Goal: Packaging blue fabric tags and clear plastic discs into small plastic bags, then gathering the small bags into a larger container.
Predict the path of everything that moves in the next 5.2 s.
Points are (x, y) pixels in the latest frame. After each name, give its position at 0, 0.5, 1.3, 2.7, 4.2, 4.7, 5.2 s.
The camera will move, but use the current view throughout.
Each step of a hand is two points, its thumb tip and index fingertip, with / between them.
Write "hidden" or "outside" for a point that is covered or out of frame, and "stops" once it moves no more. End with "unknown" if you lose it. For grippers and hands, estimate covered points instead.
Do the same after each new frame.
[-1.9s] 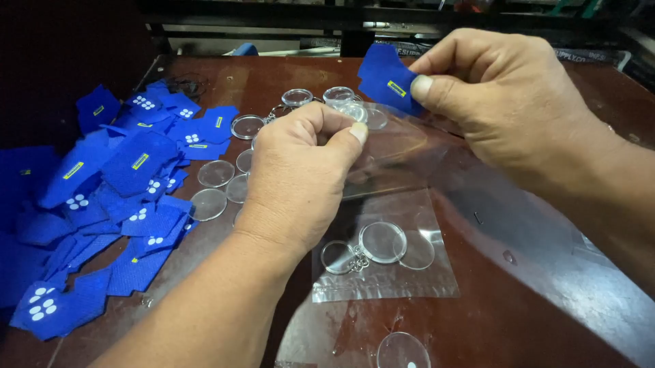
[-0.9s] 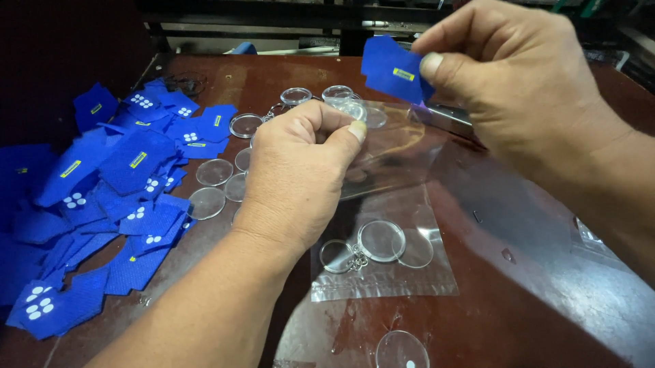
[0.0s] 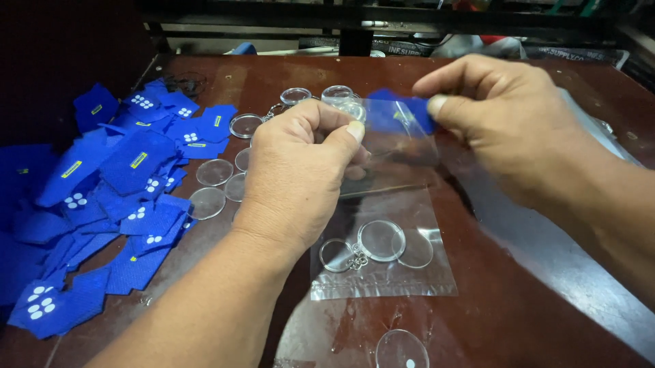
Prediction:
blue fabric tag with yellow label: (399, 113) (394, 168) (388, 169) (461, 60) (413, 74) (414, 84) (417, 90)
right hand: (430, 108)/(418, 97) (478, 64)/(414, 96) (405, 153)/(389, 138) (472, 72)/(471, 72) (432, 76)/(420, 82) (429, 95)/(424, 97) (423, 114)/(420, 128)

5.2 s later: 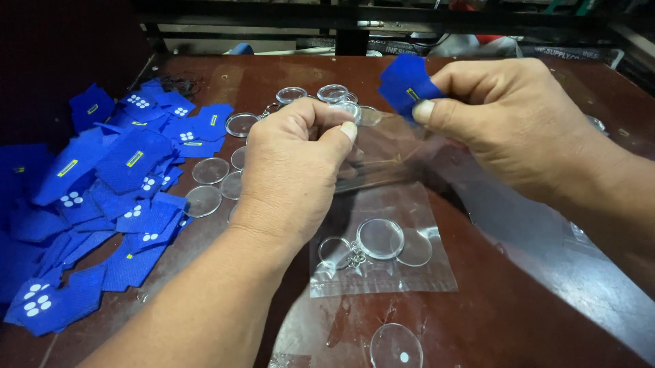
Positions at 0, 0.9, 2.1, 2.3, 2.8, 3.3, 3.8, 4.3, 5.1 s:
blue fabric tag with yellow label: (408, 87) (392, 92) (387, 152) (393, 147) (409, 149) (404, 146) (407, 136) (427, 49) (393, 74)
left hand: (350, 130)/(359, 128) (351, 131)/(360, 129) (342, 126)/(345, 121) (342, 126)/(346, 122) (343, 127)/(348, 123) (344, 128)/(349, 126) (342, 130)/(351, 125) (346, 130)/(353, 127) (351, 132)/(358, 126)
right hand: (415, 111)/(412, 124) (407, 110)/(407, 132) (401, 161)/(410, 164) (398, 148)/(418, 156) (401, 153)/(408, 150) (425, 142)/(411, 137) (432, 140)/(421, 139) (442, 62)/(440, 69) (407, 90)/(413, 93)

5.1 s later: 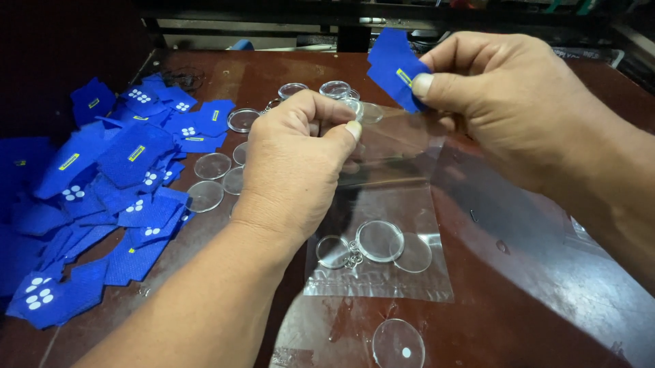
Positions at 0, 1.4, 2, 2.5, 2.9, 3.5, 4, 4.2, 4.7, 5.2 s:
blue fabric tag with yellow label: (397, 70) (388, 95) (387, 80) (393, 81) (393, 80) (389, 93) (404, 83) (407, 83) (393, 102) (379, 156)
right hand: (411, 86)/(418, 89) (403, 106)/(396, 106) (404, 97)/(402, 92) (409, 102)/(409, 101) (410, 99)/(409, 99) (406, 115)/(403, 107) (411, 107)/(413, 103) (415, 107)/(417, 104) (408, 118)/(407, 132) (421, 102)/(403, 127)

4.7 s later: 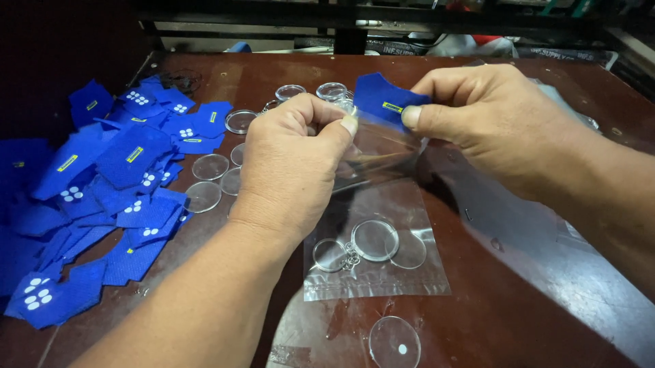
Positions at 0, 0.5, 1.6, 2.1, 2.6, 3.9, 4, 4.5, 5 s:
blue fabric tag with yellow label: (387, 102) (374, 155) (410, 134) (414, 122) (432, 69) (386, 86) (384, 84) (384, 96) (387, 152)
right hand: (402, 118)/(401, 132) (415, 102)/(398, 127) (412, 152)/(417, 129) (412, 147)/(420, 116) (432, 82)/(423, 88) (400, 85)/(395, 103) (398, 89)/(397, 104) (398, 90)/(396, 110) (401, 101)/(386, 108)

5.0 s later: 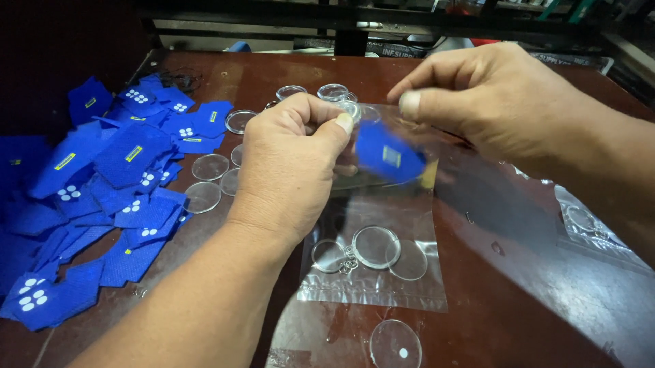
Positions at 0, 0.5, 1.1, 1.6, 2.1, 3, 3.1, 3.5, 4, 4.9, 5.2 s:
blue fabric tag with yellow label: (389, 154) (383, 231) (413, 193) (420, 45) (404, 59) (391, 91) (392, 92) (393, 103) (398, 96) (399, 143) (392, 242)
left hand: (350, 116)/(355, 127) (348, 120)/(354, 126) (345, 120)/(351, 130) (348, 123)/(353, 129) (354, 118)/(348, 138) (352, 113)/(350, 139) (353, 111)/(351, 138) (351, 113)/(350, 140) (351, 112)/(352, 136) (351, 116)/(351, 135) (348, 118)/(349, 132)
right hand: (403, 104)/(388, 110) (466, 141)/(465, 153) (429, 211)/(435, 230) (439, 65)/(433, 71) (423, 71)/(415, 87) (409, 84)/(410, 106) (412, 92)/(413, 114) (412, 97)/(420, 121) (414, 91)/(416, 104) (417, 100)/(402, 105) (483, 94)/(459, 96)

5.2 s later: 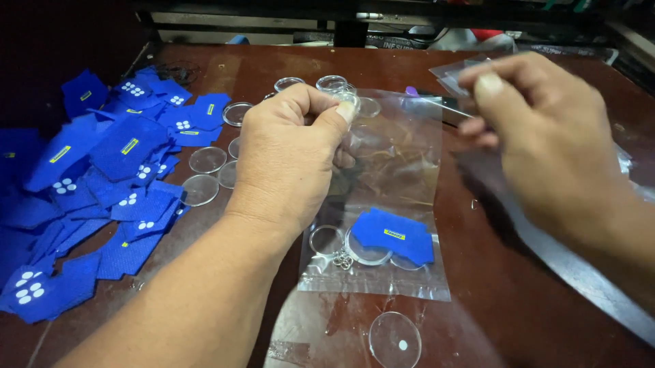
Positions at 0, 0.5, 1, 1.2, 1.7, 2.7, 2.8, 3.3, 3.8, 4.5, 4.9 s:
blue fabric tag with yellow label: (392, 234) (395, 231) (457, 162) (476, 163) (468, 148) (428, 72) (422, 82) (413, 89) (418, 64) (423, 65) (405, 80)
left hand: (347, 108)/(348, 122) (347, 103)/(346, 125) (350, 103)/(348, 127) (346, 112)/(352, 122) (352, 106)/(347, 131) (353, 123)/(354, 124) (353, 122)/(354, 123) (349, 109)/(351, 127) (354, 120)/(353, 126) (348, 128)/(352, 124) (350, 122)/(354, 118)
right hand: (485, 82)/(461, 86) (409, 238)/(407, 235) (478, 155)/(466, 147) (487, 153)/(476, 130) (479, 144)/(481, 131) (447, 84)/(450, 61) (443, 81)/(450, 68) (432, 71)/(435, 80) (438, 45)/(450, 55) (442, 54)/(460, 58) (426, 75)/(439, 75)

